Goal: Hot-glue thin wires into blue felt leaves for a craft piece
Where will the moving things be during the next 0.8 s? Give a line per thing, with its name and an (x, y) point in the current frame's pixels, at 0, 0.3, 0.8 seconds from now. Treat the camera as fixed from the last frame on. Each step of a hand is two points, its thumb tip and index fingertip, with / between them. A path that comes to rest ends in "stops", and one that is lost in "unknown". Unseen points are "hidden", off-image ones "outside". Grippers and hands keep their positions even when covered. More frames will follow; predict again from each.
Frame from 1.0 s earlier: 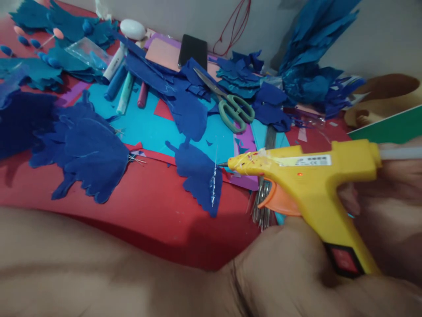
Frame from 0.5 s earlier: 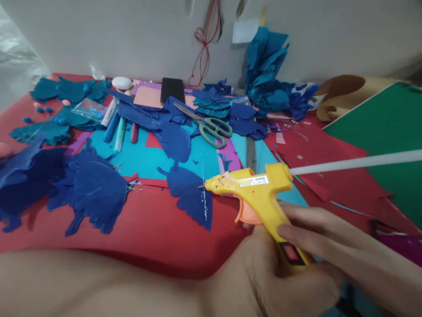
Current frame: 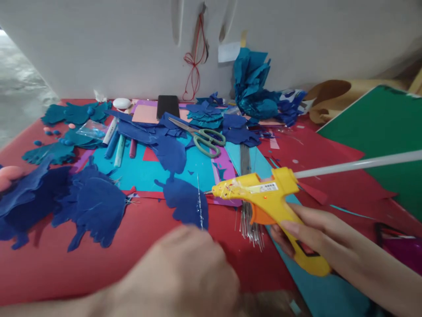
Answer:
yellow hot glue gun: (269, 196) (260, 198) (260, 199)
blue felt leaf with wire: (188, 201) (188, 201) (195, 209)
left hand: (243, 293)/(250, 286) (199, 224)/(191, 182) (206, 235)/(198, 177)
right hand: (276, 212)/(288, 242) (261, 211)/(277, 243) (259, 212)/(279, 246)

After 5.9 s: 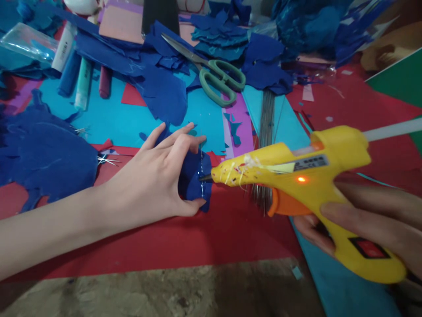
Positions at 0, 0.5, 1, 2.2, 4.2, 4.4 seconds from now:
yellow hot glue gun: hidden hidden hidden (339, 155) (321, 163) (322, 158)
left hand: (201, 198)/(204, 156) (199, 197)/(205, 154) (197, 196)/(204, 152) (193, 209)/(196, 157) (189, 183)/(190, 156) (191, 182)/(190, 159)

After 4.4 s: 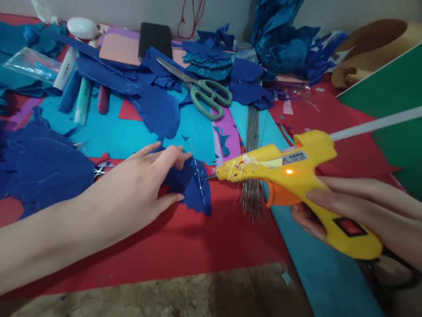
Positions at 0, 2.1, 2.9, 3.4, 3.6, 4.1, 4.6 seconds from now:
yellow hot glue gun: (296, 170) (303, 171) (302, 169) (311, 152) (324, 147) (332, 144) (288, 159)
blue felt leaf with wire: (191, 182) (191, 185) (192, 184) (191, 180) (188, 174) (189, 164) (194, 172)
left hand: (184, 193)/(184, 171) (180, 189)/(184, 172) (183, 187)/(188, 166) (180, 197)/(187, 169) (178, 192)/(182, 160) (184, 184)/(181, 153) (182, 206)/(183, 166)
right hand: (299, 191)/(317, 233) (298, 194)/(299, 223) (295, 189)/(304, 229) (336, 162)/(320, 213) (354, 165)/(329, 216) (352, 162)/(339, 212) (301, 180)/(293, 209)

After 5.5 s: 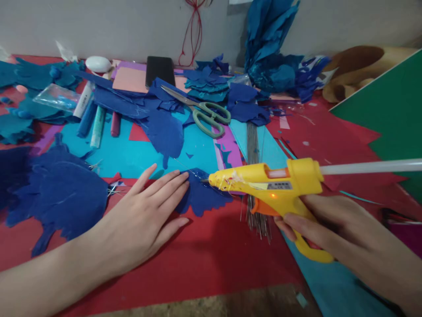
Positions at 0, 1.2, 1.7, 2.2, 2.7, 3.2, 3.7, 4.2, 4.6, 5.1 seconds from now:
yellow hot glue gun: (280, 191) (317, 198) (275, 191) (279, 193) (296, 199) (303, 184) (308, 190) (369, 166) (304, 183) (357, 202)
blue felt leaf with wire: (200, 194) (216, 190) stops
left hand: (190, 216)/(194, 184) (191, 220)/(197, 199) (190, 223)/(197, 199) (192, 221)/(198, 199) (192, 221)/(197, 199) (191, 220)/(198, 198) (192, 219)/(198, 198) (187, 220)/(195, 195) stops
right hand: (279, 208)/(294, 236) (321, 223)/(327, 250) (275, 207)/(299, 240) (279, 208)/(304, 241) (297, 222)/(322, 254) (304, 205)/(328, 239) (313, 216)/(340, 248) (360, 200)/(366, 237) (293, 207)/(321, 230) (330, 227)/(324, 219)

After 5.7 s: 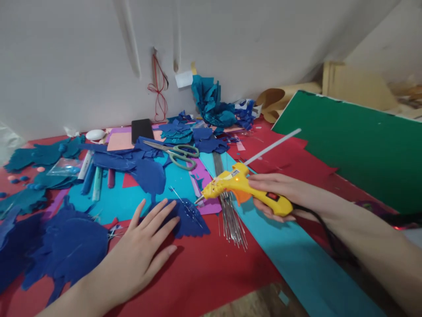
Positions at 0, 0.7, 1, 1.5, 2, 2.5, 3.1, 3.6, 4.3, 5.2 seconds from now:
yellow hot glue gun: (239, 180) (243, 172) (259, 174) (263, 169) (275, 152) (285, 155) (291, 162) stops
plain blue felt leaf: (151, 176) (151, 176) (151, 176) (151, 176) (154, 180) (154, 176) (166, 190) (170, 185) (177, 207) (191, 213)
left hand: (173, 245)/(182, 223) (173, 244)/(181, 221) (160, 223)/(168, 217) (162, 192)/(157, 174) (165, 191)/(157, 171) (143, 175)/(155, 169) (163, 188)/(169, 188) (159, 177)/(172, 186) (158, 188)/(165, 182) (175, 210)/(187, 211)
right hand: (244, 181)/(246, 193) (245, 170)/(254, 188) (265, 168)/(268, 189) (268, 165)/(266, 182) (283, 154)/(279, 159) (284, 148)/(275, 153) (228, 174)/(221, 181) (193, 178)/(191, 177) (196, 200)/(193, 184) (206, 208)/(206, 197)

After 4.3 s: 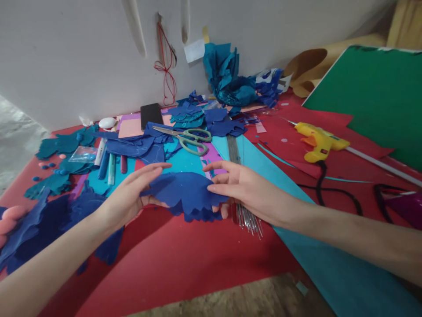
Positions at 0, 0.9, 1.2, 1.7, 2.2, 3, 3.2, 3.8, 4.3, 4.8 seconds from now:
plain blue felt leaf: (185, 191) (205, 196) (206, 193) (210, 185) (206, 188) (197, 196) (194, 197) (190, 200) (184, 203) (189, 200)
left hand: (165, 173)/(173, 166) (183, 194)/(195, 196) (188, 199)/(199, 198) (186, 195)/(198, 195) (185, 195)/(193, 197) (187, 197)/(191, 198) (187, 198)/(192, 199) (187, 199)/(193, 201) (187, 200)/(192, 201) (187, 194)/(193, 194)
right hand: (206, 185)/(202, 169) (216, 193)/(217, 182) (212, 196)/(220, 188) (214, 199)/(222, 191) (215, 199)/(219, 191) (204, 234)/(202, 180) (202, 240)/(200, 185) (201, 257)/(198, 193) (198, 258)/(192, 198) (225, 178)/(217, 180)

